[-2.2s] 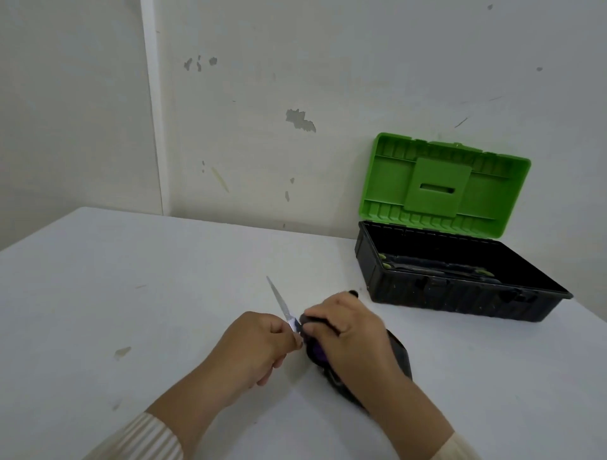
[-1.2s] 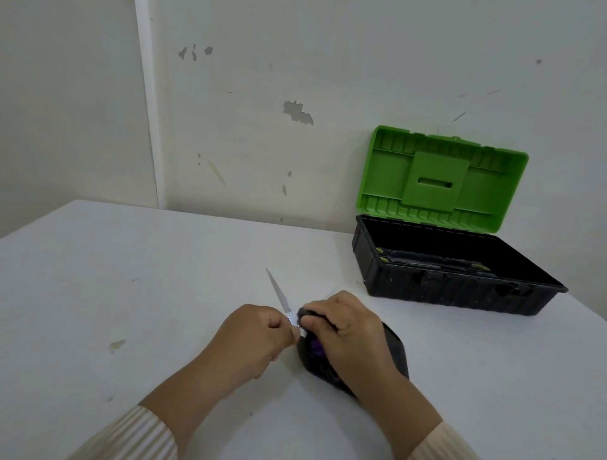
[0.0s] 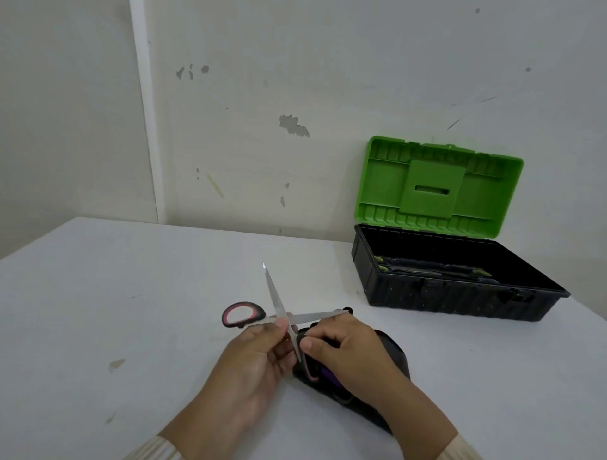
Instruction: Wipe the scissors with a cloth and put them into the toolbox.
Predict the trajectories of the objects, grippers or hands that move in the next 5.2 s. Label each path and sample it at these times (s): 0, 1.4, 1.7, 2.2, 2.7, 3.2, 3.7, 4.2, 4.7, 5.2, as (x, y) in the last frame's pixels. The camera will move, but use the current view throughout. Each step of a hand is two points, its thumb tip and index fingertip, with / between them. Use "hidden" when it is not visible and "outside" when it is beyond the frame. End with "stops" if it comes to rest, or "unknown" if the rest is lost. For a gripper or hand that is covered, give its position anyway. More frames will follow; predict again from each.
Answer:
scissors with red and black handles: (285, 321) (299, 332) (298, 332) (297, 313) (285, 310) (298, 335) (302, 340) (295, 338) (291, 333) (280, 315)
gray and purple cloth: (353, 381) (365, 361) (359, 372) (366, 360) (349, 380) (354, 369) (359, 366) (353, 373) (355, 388) (354, 384)
left hand: (290, 320)/(300, 325) (289, 339)/(296, 354) (291, 339)/(299, 356) (286, 312)/(308, 325) (283, 315)/(273, 310) (299, 341)/(295, 359) (302, 344)/(291, 364) (294, 345)/(284, 359) (287, 336)/(280, 355) (286, 320)/(295, 325)
right hand: (301, 339)/(299, 347) (374, 294)/(367, 286) (312, 322)/(306, 319) (378, 296)/(368, 287) (323, 325)/(320, 333) (315, 325)/(300, 315) (314, 318)/(302, 313) (326, 311)/(316, 307) (318, 336)/(321, 349) (308, 334)/(312, 350)

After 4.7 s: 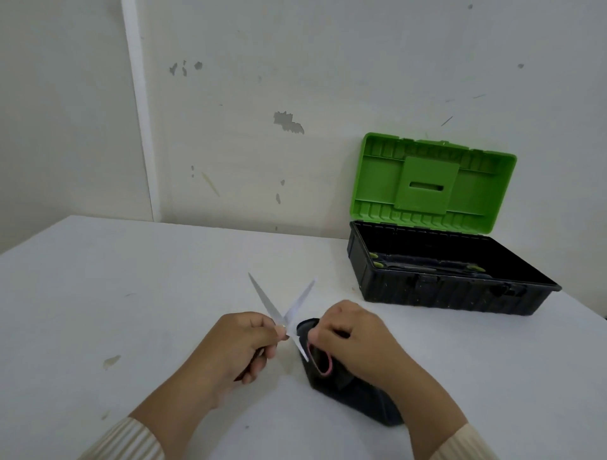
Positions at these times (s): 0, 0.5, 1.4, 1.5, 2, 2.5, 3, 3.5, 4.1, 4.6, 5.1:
scissors with red and black handles: (285, 328) (275, 311) (293, 325) (292, 321) (291, 327) (284, 315) (225, 287) (273, 292) (305, 283) (391, 285) (521, 246)
gray and purple cloth: (349, 381) (348, 378) (351, 358) (367, 357) (342, 359) (345, 361) (342, 361) (334, 367) stops
left hand: (282, 331)/(275, 350) (280, 315)/(289, 320) (286, 326)/(293, 345) (287, 329)/(294, 347) (283, 327)/(296, 338) (277, 315)/(293, 322) (228, 296)/(235, 294) (235, 281)/(236, 273) (293, 323)/(297, 326) (364, 338)/(366, 322) (456, 352)/(437, 331)
right hand: (313, 331)/(315, 343) (302, 329)/(306, 345) (311, 309)/(302, 305) (297, 324)/(289, 317) (320, 309)/(312, 302) (332, 302)/(325, 295) (280, 332)/(288, 336) (300, 321)/(289, 323) (314, 303)/(318, 291) (379, 283)/(377, 286) (511, 246)/(505, 248)

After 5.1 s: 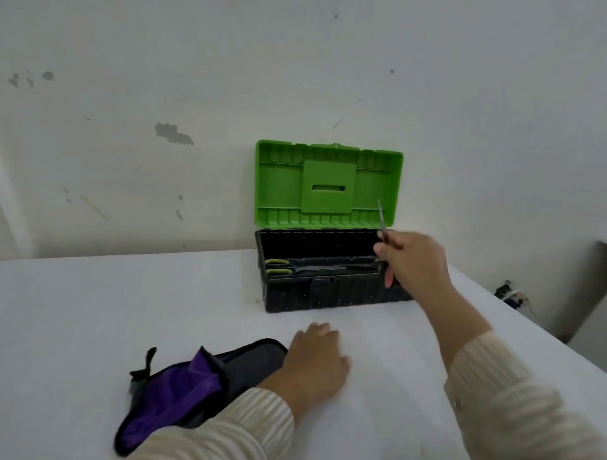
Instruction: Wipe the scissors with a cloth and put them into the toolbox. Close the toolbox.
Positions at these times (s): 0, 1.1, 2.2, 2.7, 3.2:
black toolbox with green lid: (332, 235) (332, 235) (328, 226) (338, 225) (351, 257)
left hand: (347, 351)/(336, 332) (326, 333)/(327, 318) (289, 152)/(284, 126) (301, 152)/(294, 148) (309, 273)/(307, 246)
right hand: (378, 242)/(374, 245) (347, 283)/(343, 279) (319, 155)/(328, 132) (339, 156)/(340, 155) (363, 263)/(346, 238)

